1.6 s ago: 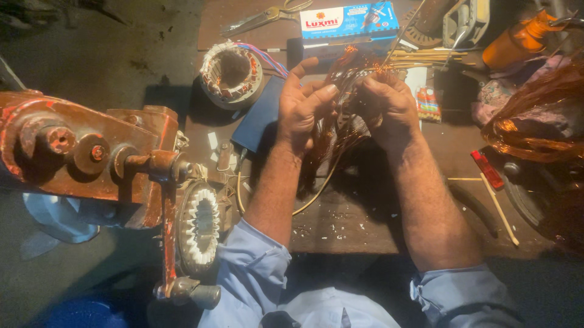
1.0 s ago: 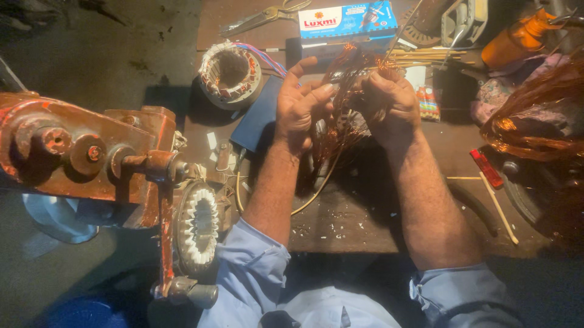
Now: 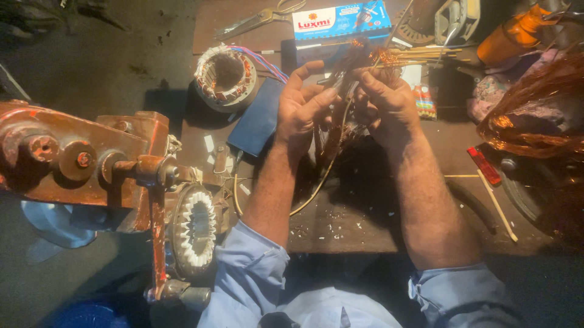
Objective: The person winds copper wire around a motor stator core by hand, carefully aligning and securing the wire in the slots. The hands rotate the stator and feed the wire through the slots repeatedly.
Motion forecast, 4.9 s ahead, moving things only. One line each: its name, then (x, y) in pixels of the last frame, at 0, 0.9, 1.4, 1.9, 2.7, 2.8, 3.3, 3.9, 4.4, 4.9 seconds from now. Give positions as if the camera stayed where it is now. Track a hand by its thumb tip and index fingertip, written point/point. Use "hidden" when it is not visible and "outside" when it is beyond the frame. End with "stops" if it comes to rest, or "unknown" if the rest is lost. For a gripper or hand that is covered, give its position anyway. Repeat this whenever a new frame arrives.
left hand: (331, 93)/(321, 64) (320, 86)/(306, 60) (325, 96)/(309, 59) (324, 95)/(310, 59) (323, 91)/(309, 58) (322, 91)/(310, 58) (321, 91)/(308, 59) (318, 92)/(304, 61) (318, 90)/(309, 63) (333, 101)/(320, 63)
right hand: (367, 76)/(360, 74) (369, 75)/(367, 79) (362, 88)/(365, 87) (368, 82)/(366, 79) (375, 87)/(370, 78) (371, 87)/(363, 77) (358, 92)/(362, 92) (363, 92)/(353, 76) (374, 78)/(364, 77) (362, 85)/(354, 85)

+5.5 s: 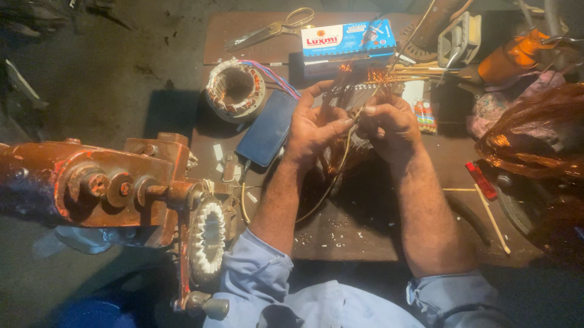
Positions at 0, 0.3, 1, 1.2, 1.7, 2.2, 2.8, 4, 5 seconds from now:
bundle of copper wire coils: (352, 120) (354, 122) (357, 116) (353, 117) (352, 120) (355, 127) (354, 127) (354, 134) (349, 137)
left hand: (350, 123)/(335, 83) (341, 119)/(329, 84) (342, 109)/(324, 82) (342, 110)/(324, 82) (340, 107)/(327, 79) (345, 112)/(332, 82) (346, 112)/(334, 81) (346, 114)/(337, 82) (352, 113)/(336, 80)
right hand: (373, 107)/(373, 106) (390, 101)/(376, 94) (349, 143)/(349, 130) (348, 144)/(348, 137) (355, 140)/(356, 137) (372, 120)/(359, 120) (356, 144)/(352, 138) (354, 147)/(350, 132) (340, 155)/(341, 134)

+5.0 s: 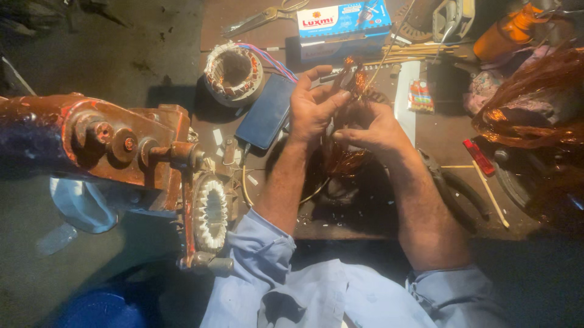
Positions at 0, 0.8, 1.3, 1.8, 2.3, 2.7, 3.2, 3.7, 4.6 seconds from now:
bundle of copper wire coils: (348, 117) (352, 116) (368, 102) (354, 109) (353, 116) stops
left hand: (349, 92)/(333, 60) (351, 98)/(332, 60) (345, 110)/(342, 79) (349, 128)/(351, 120) (329, 113)/(338, 111) (342, 122)/(350, 125) (338, 123)/(340, 120) (338, 127)/(341, 124) (335, 120)/(337, 114)
right hand: (339, 135)/(340, 114) (350, 121)/(348, 111) (413, 78)/(399, 74) (345, 119)/(341, 110) (370, 95)/(362, 97) (347, 117)/(345, 110) (353, 113)/(351, 112) (365, 111)/(356, 106) (375, 106)/(369, 103)

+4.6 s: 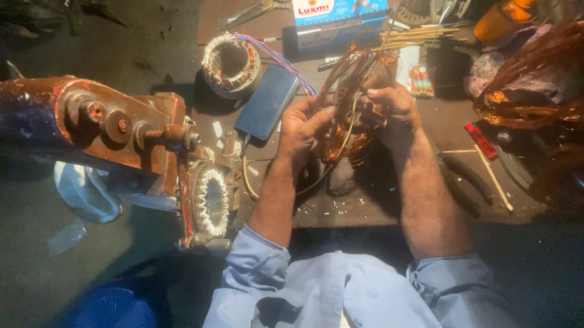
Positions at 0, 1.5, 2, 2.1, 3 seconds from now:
right hand: (374, 91)/(368, 89) (384, 81)/(373, 83) (373, 85)/(370, 82) (370, 92)/(370, 85) (366, 91)/(361, 88)

